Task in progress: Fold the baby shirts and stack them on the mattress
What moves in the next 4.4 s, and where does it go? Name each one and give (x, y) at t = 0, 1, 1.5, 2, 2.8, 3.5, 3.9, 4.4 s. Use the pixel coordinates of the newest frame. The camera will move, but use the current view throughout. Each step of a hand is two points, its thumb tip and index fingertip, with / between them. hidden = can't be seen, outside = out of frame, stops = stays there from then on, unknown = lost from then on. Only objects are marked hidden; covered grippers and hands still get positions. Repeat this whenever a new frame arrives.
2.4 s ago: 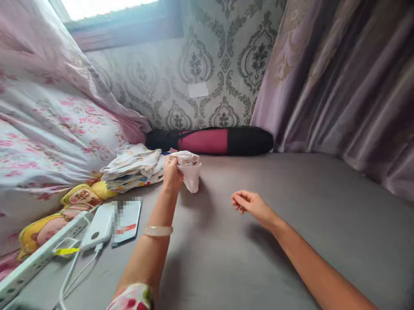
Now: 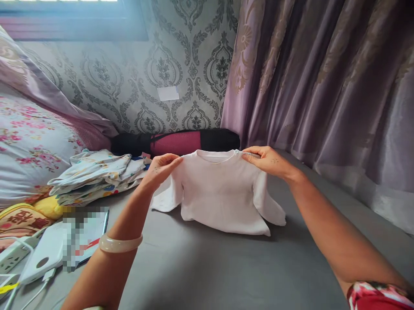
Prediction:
white long-sleeved baby shirt: (219, 191) (214, 156) (217, 156) (213, 162) (209, 223) (211, 211) stops
left hand: (185, 159)/(183, 163) (179, 124)/(179, 128) (183, 124)/(182, 128) (174, 130)/(175, 131) (183, 174)/(184, 176) (192, 171)/(191, 174) (191, 173)/(186, 178) (162, 195)/(155, 199)
right hand: (241, 156)/(238, 156) (255, 128)/(253, 131) (250, 122)/(250, 127) (253, 126)/(250, 130) (231, 174)/(232, 174) (226, 172)/(228, 173) (229, 171)/(232, 175) (263, 204)/(268, 205)

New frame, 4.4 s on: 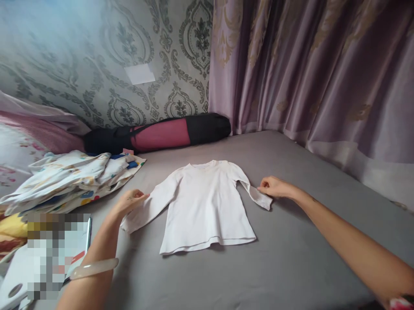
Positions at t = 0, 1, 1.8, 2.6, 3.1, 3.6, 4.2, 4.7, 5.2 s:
left hand: (151, 193)/(144, 198) (132, 184)/(133, 183) (182, 168)/(187, 162) (182, 179)/(185, 173) (185, 198)/(182, 185) (167, 229)/(163, 237) (166, 236)/(156, 247) (170, 200)/(169, 205) (169, 197)/(170, 198)
right hand: (258, 189)/(263, 190) (278, 161)/(278, 162) (219, 161)/(216, 159) (218, 173)/(216, 164) (222, 185)/(219, 176) (244, 216)/(251, 225) (250, 222)/(258, 230) (212, 208)/(209, 198) (197, 213)/(197, 195)

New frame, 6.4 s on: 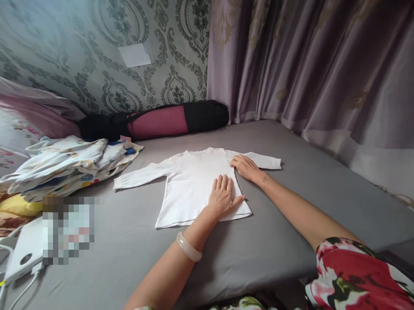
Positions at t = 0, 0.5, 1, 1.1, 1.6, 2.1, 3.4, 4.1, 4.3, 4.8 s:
left hand: (244, 197)/(230, 179) (235, 201)/(222, 185) (234, 203)/(223, 186) (232, 203)/(224, 187) (206, 197)/(201, 183) (201, 190)/(196, 179) (192, 192)/(185, 181) (204, 209)/(200, 192) (203, 186)/(201, 187) (226, 173)/(228, 167)
right hand: (234, 165)/(231, 167) (209, 167)/(208, 160) (209, 156)/(211, 149) (210, 154)/(211, 148) (212, 148)/(210, 148) (199, 146)/(196, 145) (197, 182)/(198, 171) (216, 209)/(211, 195) (230, 213)/(221, 207) (281, 160)/(279, 159)

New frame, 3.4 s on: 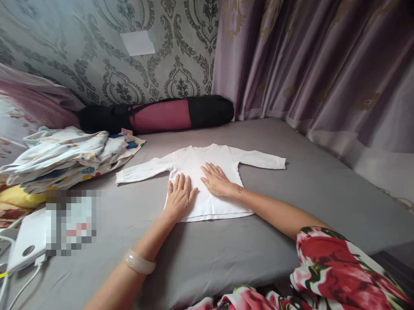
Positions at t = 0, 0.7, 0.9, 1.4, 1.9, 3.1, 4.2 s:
left hand: (196, 189)/(189, 178) (209, 207)/(204, 189) (207, 183)/(205, 184) (230, 171)/(232, 165) (234, 169)/(233, 163) (236, 163)/(230, 149) (238, 163)/(230, 152)
right hand: (202, 179)/(201, 168) (221, 207)/(215, 193) (236, 212)/(226, 205) (287, 160)/(284, 159) (272, 152)/(274, 151) (254, 120)/(256, 120) (234, 120)/(235, 121)

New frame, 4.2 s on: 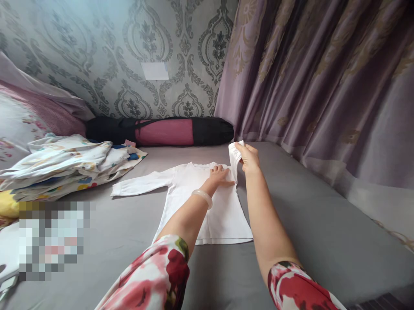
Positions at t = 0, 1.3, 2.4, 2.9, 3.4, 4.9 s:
left hand: (236, 183)/(229, 172) (185, 180)/(189, 167) (188, 177)/(193, 175) stops
right hand: (234, 143)/(235, 144) (192, 172)/(190, 177) (215, 173)/(222, 166) (218, 172)/(226, 166) (219, 172)/(226, 166) (189, 168)/(187, 165)

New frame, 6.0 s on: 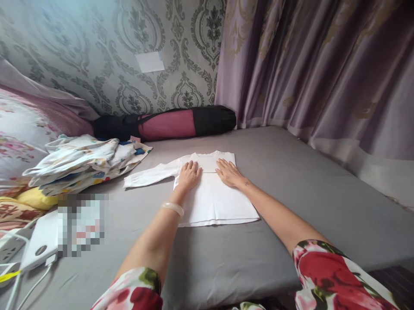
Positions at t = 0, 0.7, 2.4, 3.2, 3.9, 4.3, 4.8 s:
right hand: (216, 170)/(216, 162) (220, 160)/(224, 154) (178, 166)/(179, 161) (198, 156)/(197, 156) (216, 152)/(210, 152) (214, 159)/(214, 155) (217, 159)/(216, 157)

